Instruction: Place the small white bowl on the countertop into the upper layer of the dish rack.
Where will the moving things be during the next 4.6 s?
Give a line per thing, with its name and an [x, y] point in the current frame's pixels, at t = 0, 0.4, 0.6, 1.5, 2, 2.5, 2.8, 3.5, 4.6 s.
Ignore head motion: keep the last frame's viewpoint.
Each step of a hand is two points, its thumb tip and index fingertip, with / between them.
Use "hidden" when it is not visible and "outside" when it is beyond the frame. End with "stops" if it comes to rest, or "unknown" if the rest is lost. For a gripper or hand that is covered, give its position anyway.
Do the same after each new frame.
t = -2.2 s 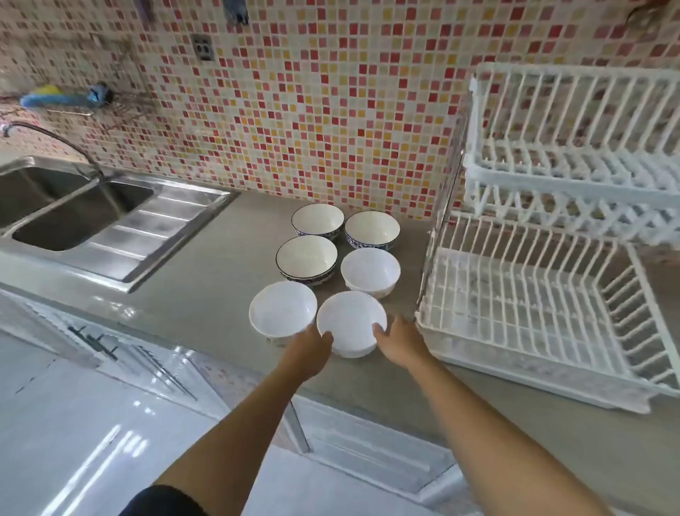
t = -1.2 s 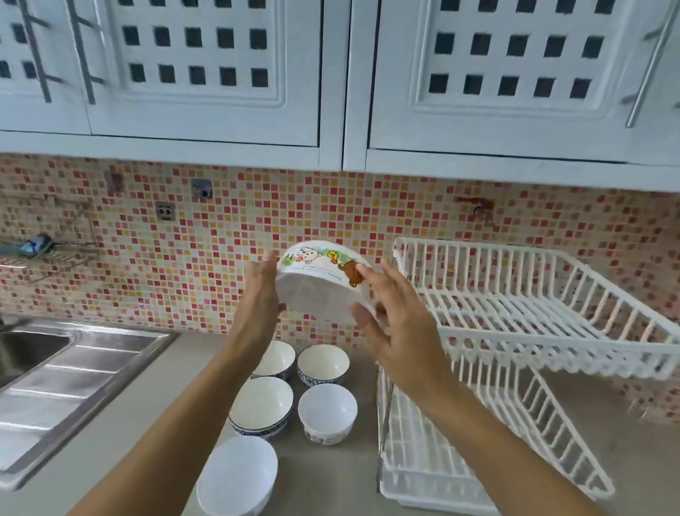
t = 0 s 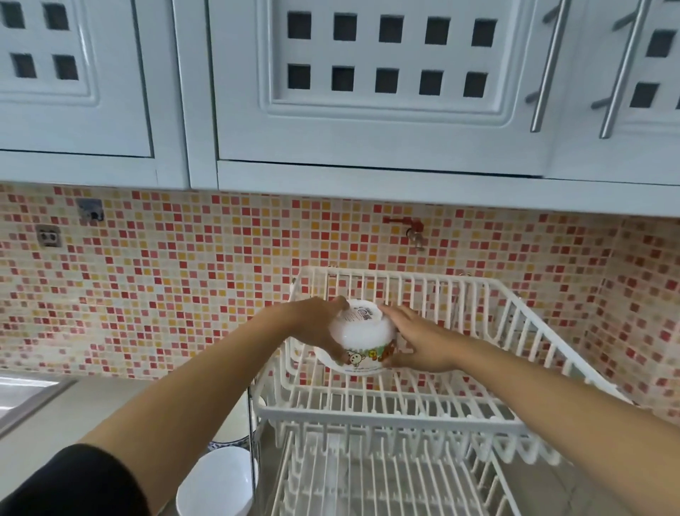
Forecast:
small white cartoon bowl: outside outside outside outside [42, 468] [197, 242] [310, 228] [365, 308] [363, 327]
left hand: [347, 360]/[349, 306] [355, 338]/[354, 279] [303, 284]/[300, 249] outside outside [107, 233]/[130, 213] [281, 235]/[274, 186] [363, 335]/[351, 275] [191, 321]/[192, 282]
right hand: [379, 365]/[376, 300] [394, 361]/[376, 291] [336, 305]/[318, 247] outside [80, 472]/[98, 443] [254, 257]/[244, 193] [348, 267]/[337, 193] [377, 338]/[383, 277] [211, 310]/[227, 262]

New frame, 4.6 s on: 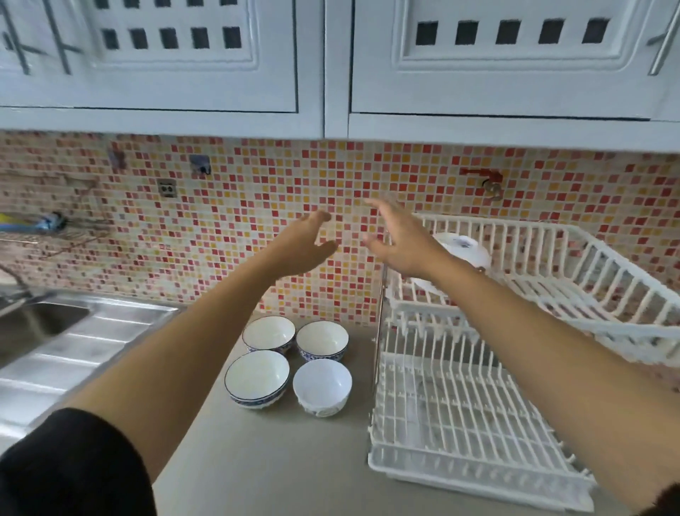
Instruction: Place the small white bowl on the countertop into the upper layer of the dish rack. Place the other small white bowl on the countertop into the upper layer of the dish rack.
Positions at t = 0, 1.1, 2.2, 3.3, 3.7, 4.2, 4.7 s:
small white cartoon bowl: [322, 387] [325, 387] [297, 259] [462, 251] [449, 270] stops
left hand: [340, 241]/[332, 214] [309, 388]/[297, 402] [299, 294]/[269, 242] [475, 243]/[453, 219] [462, 258]/[438, 233] [463, 248]/[433, 223] [354, 213]/[329, 189]

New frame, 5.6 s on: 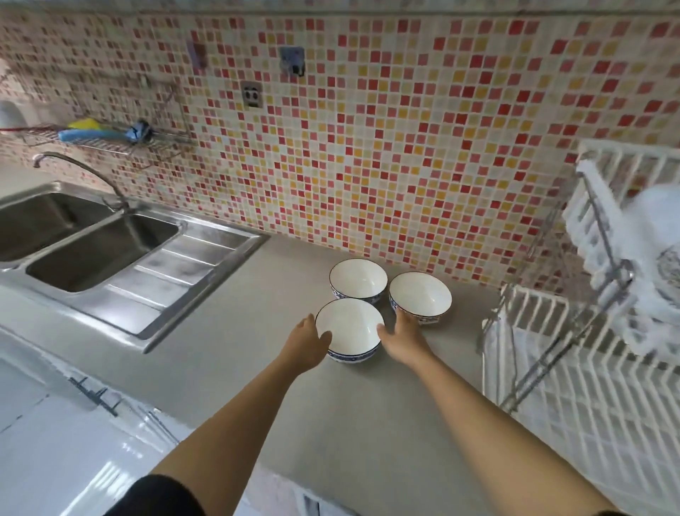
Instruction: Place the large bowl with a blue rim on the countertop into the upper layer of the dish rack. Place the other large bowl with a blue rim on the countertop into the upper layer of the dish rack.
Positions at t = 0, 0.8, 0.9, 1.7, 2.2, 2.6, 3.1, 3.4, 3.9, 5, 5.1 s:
large blue-rimmed bowl: [350, 330] [348, 330] [346, 321] outside hidden outside outside outside outside outside outside
left hand: [327, 330]/[312, 320] [309, 335]/[311, 323] [304, 323]/[306, 309] unknown
right hand: [377, 324]/[395, 308] [381, 331]/[381, 330] [376, 323]/[379, 320] outside unknown

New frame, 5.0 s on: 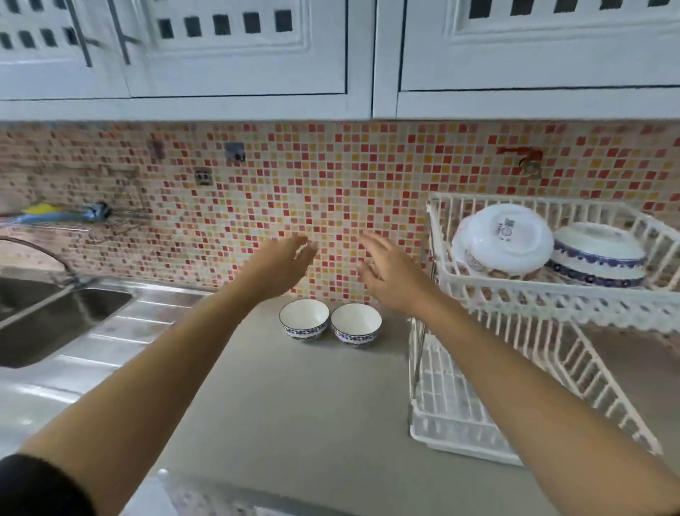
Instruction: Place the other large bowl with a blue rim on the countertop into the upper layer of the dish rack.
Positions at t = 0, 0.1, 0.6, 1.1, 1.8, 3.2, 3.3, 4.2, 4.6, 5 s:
large blue-rimmed bowl: [305, 319] [305, 319] [305, 319] [303, 312] [286, 309] [665, 134] [677, 146] [602, 239] [597, 245] [591, 246]
left hand: [318, 243]/[309, 238] [296, 266]/[288, 260] [281, 315]/[273, 318] [286, 316]/[276, 321] [259, 317]/[254, 312] outside/[613, 122] outside/[631, 131] [623, 258]/[590, 211] [623, 265]/[591, 213] [607, 198]/[599, 166]
right hand: [357, 258]/[358, 230] [338, 277]/[342, 252] [313, 328]/[323, 334] [311, 317]/[320, 321] [303, 328]/[306, 321] outside outside [646, 266]/[620, 210] [648, 272]/[614, 226] [630, 233]/[622, 180]

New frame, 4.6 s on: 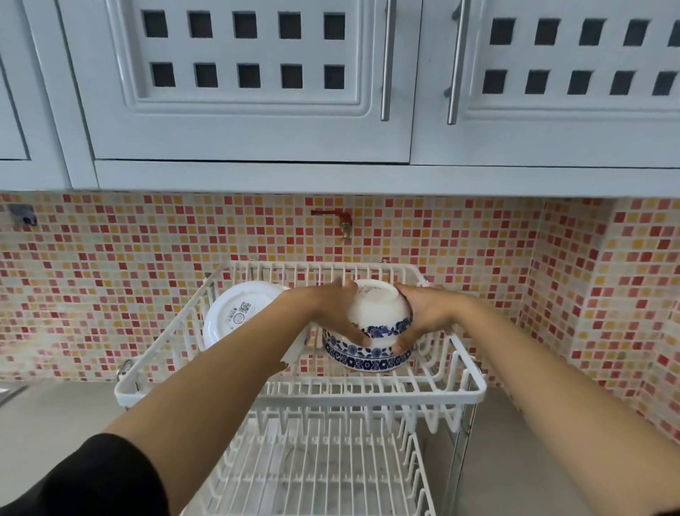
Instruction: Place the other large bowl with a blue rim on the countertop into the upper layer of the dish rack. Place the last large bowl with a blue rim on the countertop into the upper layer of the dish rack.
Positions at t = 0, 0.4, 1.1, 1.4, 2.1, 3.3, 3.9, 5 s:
large blue-rimmed bowl: [194, 417] [194, 417] [194, 417] [194, 417] [190, 421] [3, 412] outside [374, 309]
left hand: [370, 345]/[359, 283] [319, 279]/[324, 241] outside outside [140, 414]/[132, 416] outside outside [353, 372]/[349, 252]
right hand: [396, 352]/[382, 297] [350, 316]/[355, 254] [18, 402]/[64, 348] [87, 436]/[130, 402] [191, 410]/[218, 422] outside/[14, 392] outside [390, 376]/[391, 254]

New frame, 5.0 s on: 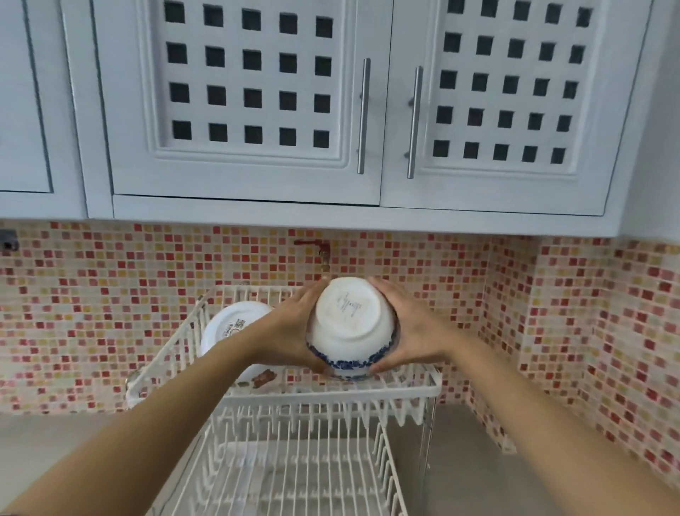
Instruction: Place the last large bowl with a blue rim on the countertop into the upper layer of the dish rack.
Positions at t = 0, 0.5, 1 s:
large blue-rimmed bowl: [352, 326] [354, 340] [353, 340]
left hand: [337, 373]/[333, 275] [343, 387]/[341, 294] [346, 355]/[324, 281]
right hand: [367, 375]/[366, 277] [368, 383]/[364, 294] [379, 378]/[378, 295]

